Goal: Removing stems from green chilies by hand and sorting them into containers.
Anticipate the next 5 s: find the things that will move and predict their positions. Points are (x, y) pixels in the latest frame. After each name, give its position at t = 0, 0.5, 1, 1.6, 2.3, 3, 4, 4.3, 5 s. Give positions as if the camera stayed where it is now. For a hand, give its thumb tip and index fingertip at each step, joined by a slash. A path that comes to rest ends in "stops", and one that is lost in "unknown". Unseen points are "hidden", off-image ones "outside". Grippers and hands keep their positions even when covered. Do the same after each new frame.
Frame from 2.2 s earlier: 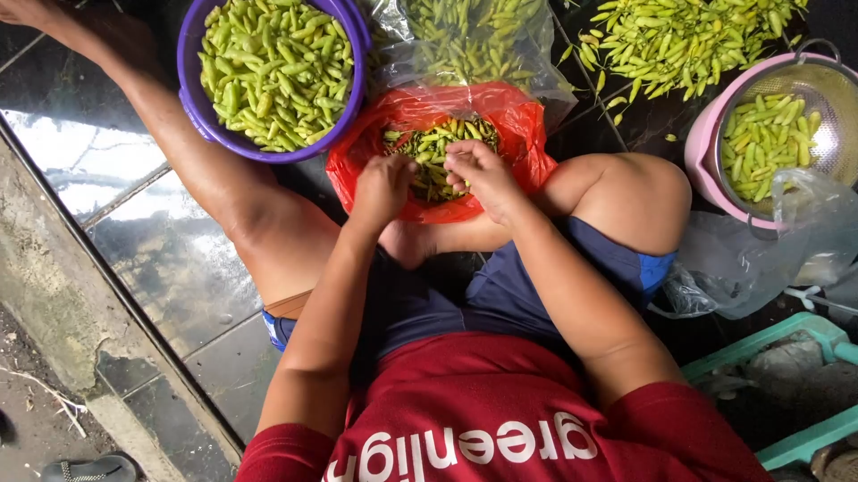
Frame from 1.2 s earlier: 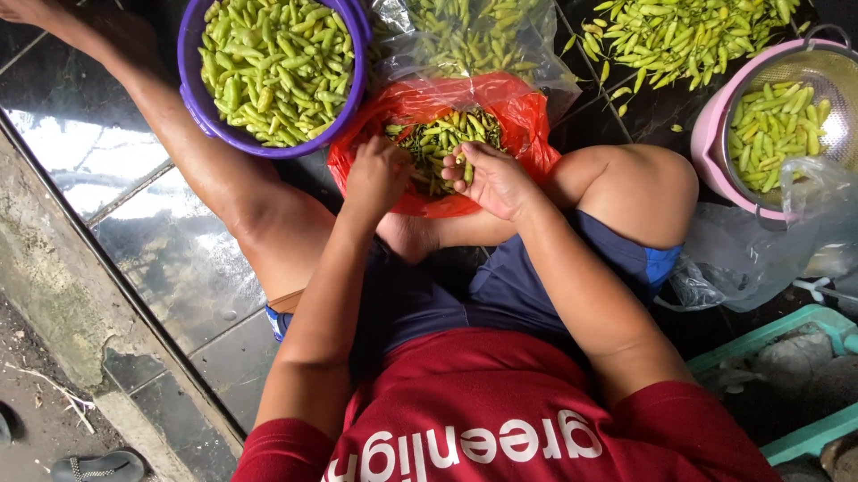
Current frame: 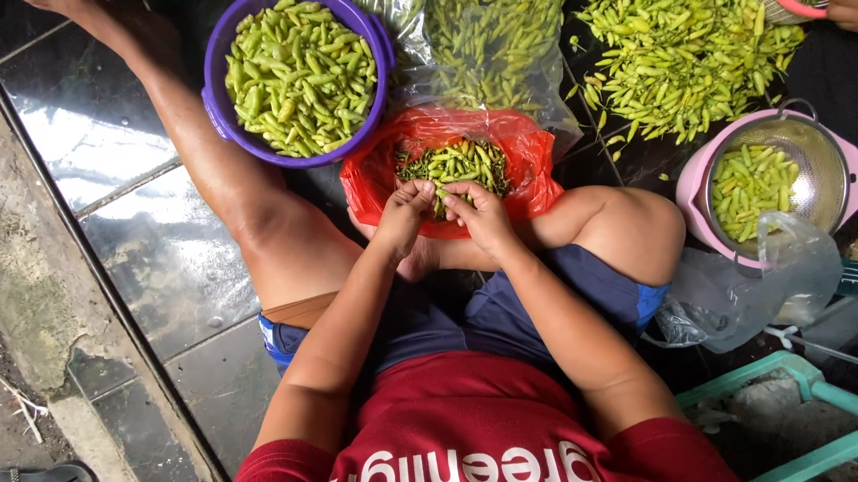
handful of green chilies: (446, 197) (478, 190) (470, 209) (462, 192) (481, 189) (463, 202) (476, 193) (478, 198) (482, 210)
left hand: (430, 182)/(433, 191) (420, 191)/(425, 189) (423, 204)/(421, 196) (440, 196)/(442, 186) (441, 204)/(431, 197) (446, 192)/(445, 203) (433, 190)/(434, 199) (450, 222)/(437, 212) (436, 191)/(434, 196)
right hand: (446, 197)/(444, 189) (482, 181)/(482, 170) (462, 188)/(461, 184) (465, 183)/(463, 179) (493, 165)/(483, 169) (444, 214)/(449, 185) (484, 175)/(476, 177) (469, 240)/(470, 246) (472, 196)/(469, 190)

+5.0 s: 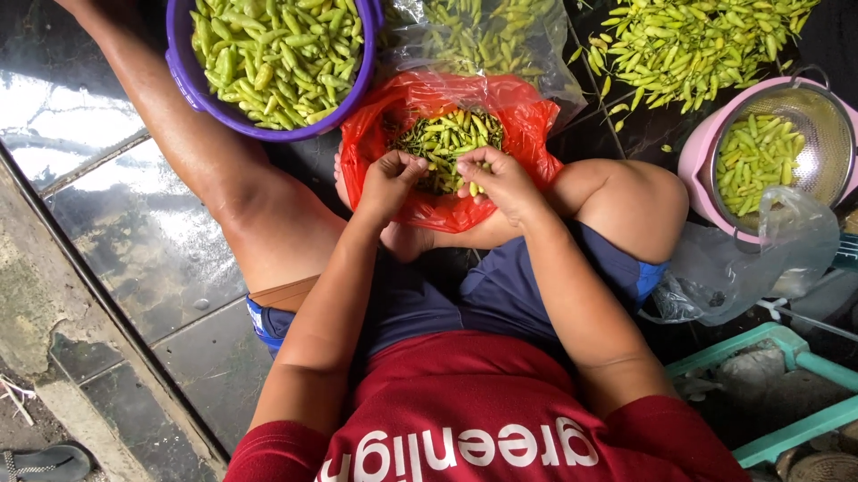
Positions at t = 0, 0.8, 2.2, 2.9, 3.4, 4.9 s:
handful of green chilies: (472, 182) (454, 189) (472, 170) (480, 169) (482, 162) (489, 164)
left hand: (424, 163)/(422, 168) (436, 167)/(436, 175) (440, 163)/(441, 169) (421, 155)/(426, 163) (436, 177)/(427, 173) (438, 176)/(431, 164)
right hand: (461, 167)/(458, 161) (448, 170)/(443, 170) (446, 171)/(449, 161) (459, 163)/(460, 157) (492, 135)/(480, 138) (497, 125)/(488, 146)

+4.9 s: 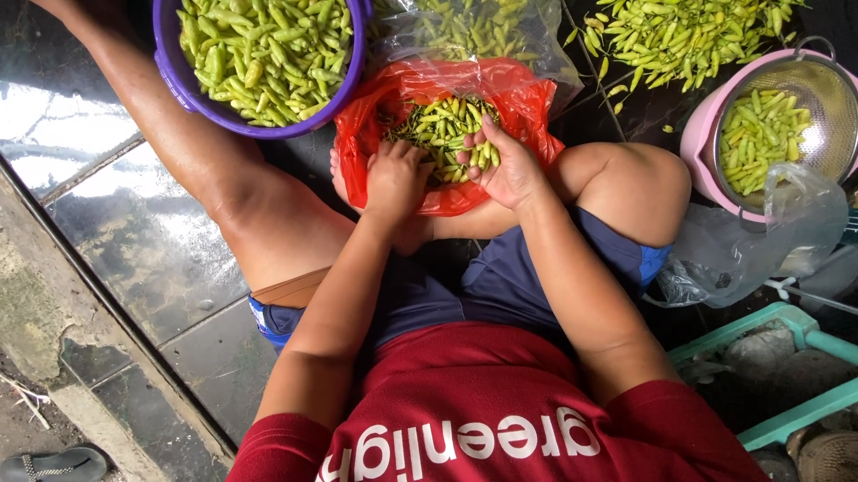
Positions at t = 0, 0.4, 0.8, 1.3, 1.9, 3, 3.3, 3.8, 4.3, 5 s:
handful of green chilies: (481, 155) (474, 159) (459, 172) (455, 171) (488, 149) (458, 181) (450, 187) (458, 187) (475, 169) (468, 177)
left hand: (431, 169)/(424, 157) (437, 165)/(435, 159) (433, 157)/(430, 157) (433, 155)/(434, 165) (440, 165)/(429, 158) (462, 170)/(444, 163) (440, 156)/(438, 158) (425, 167)/(419, 163) (423, 162)/(418, 165) (440, 167)/(439, 176)
right hand: (487, 115)/(479, 138) (472, 129)/(471, 130) (448, 148)/(449, 148) (451, 149)/(447, 148) (506, 117)/(489, 124) (471, 129)/(439, 156) (433, 169)/(434, 174) (448, 179)/(438, 173) (459, 166)/(452, 158) (456, 152)/(456, 160)

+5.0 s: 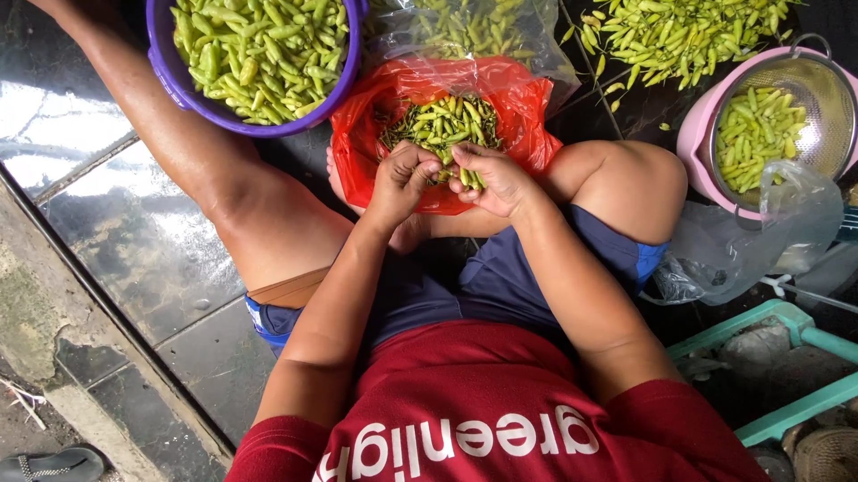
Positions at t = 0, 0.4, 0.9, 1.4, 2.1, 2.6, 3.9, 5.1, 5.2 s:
handful of green chilies: (468, 174) (491, 152) (483, 149) (476, 154) (476, 160) (456, 173) (475, 165) (483, 156) (479, 157)
left hand: (439, 164)/(439, 173) (423, 154)/(425, 141) (453, 177)/(441, 174) (463, 144)/(452, 130) (424, 149)/(417, 144) (431, 162)/(431, 165) (436, 159)/(428, 156) (427, 164)/(433, 160) (431, 163)/(433, 159)
right hand: (455, 148)/(456, 157) (492, 124)/(485, 130) (501, 107)/(480, 125) (499, 106)/(469, 125) (469, 128)/(471, 128) (444, 149)/(442, 146) (463, 127)/(475, 148) (492, 118)/(476, 130) (503, 111)/(474, 131)

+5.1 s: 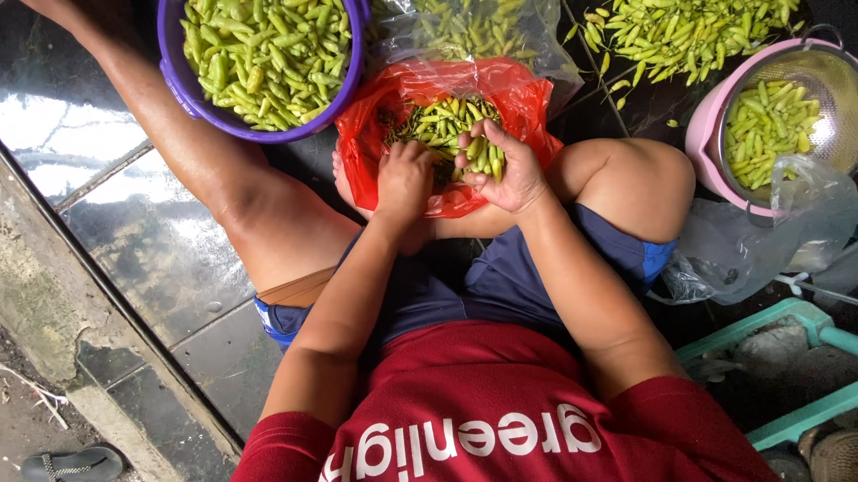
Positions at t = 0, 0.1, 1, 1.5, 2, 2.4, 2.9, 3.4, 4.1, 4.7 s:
handful of green chilies: (484, 157) (481, 157) (465, 172) (461, 171) (490, 158) (486, 159) (467, 158) (463, 159) (493, 150) (461, 169)
left hand: (431, 166)/(437, 162) (435, 165)/(437, 161) (435, 147)/(435, 152) (427, 149)/(432, 158) (434, 151)/(429, 147) (463, 178)/(454, 162) (426, 143)/(428, 141) (431, 145)/(436, 153) (477, 178)/(462, 171) (441, 152)/(437, 135)
right hand: (492, 119)/(477, 132) (503, 111)/(475, 132) (457, 145)/(456, 144) (451, 150)/(447, 147) (491, 123)/(484, 127) (512, 108)/(475, 131) (457, 144)/(456, 136) (452, 151)/(453, 141) (496, 112)/(486, 124) (451, 155)/(446, 148)

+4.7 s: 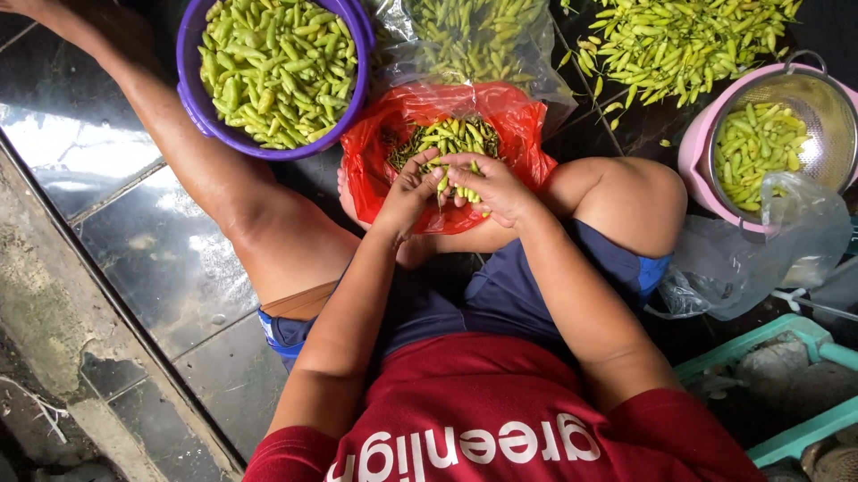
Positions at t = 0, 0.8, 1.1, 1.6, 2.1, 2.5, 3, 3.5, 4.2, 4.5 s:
handful of green chilies: (460, 186) (467, 177) (470, 189) (397, 130) (295, 81) hidden hidden hidden hidden hidden
left hand: (440, 169)/(437, 154) (447, 185)/(452, 192) (452, 187)/(457, 191) (425, 171)/(427, 177) (432, 182)/(430, 178) (435, 185)/(434, 179) (430, 190)/(431, 184) (420, 177)/(414, 167) (427, 165)/(423, 175) (435, 157)/(436, 171)
right hand: (450, 172)/(445, 166) (462, 155)/(463, 160) (458, 160)/(461, 168) (387, 87)/(385, 107) (266, 88)/(255, 46) (233, 100)/(215, 56) (233, 99)/(231, 66) (455, 209)/(453, 205) (435, 198)/(443, 177) (444, 183)/(447, 170)

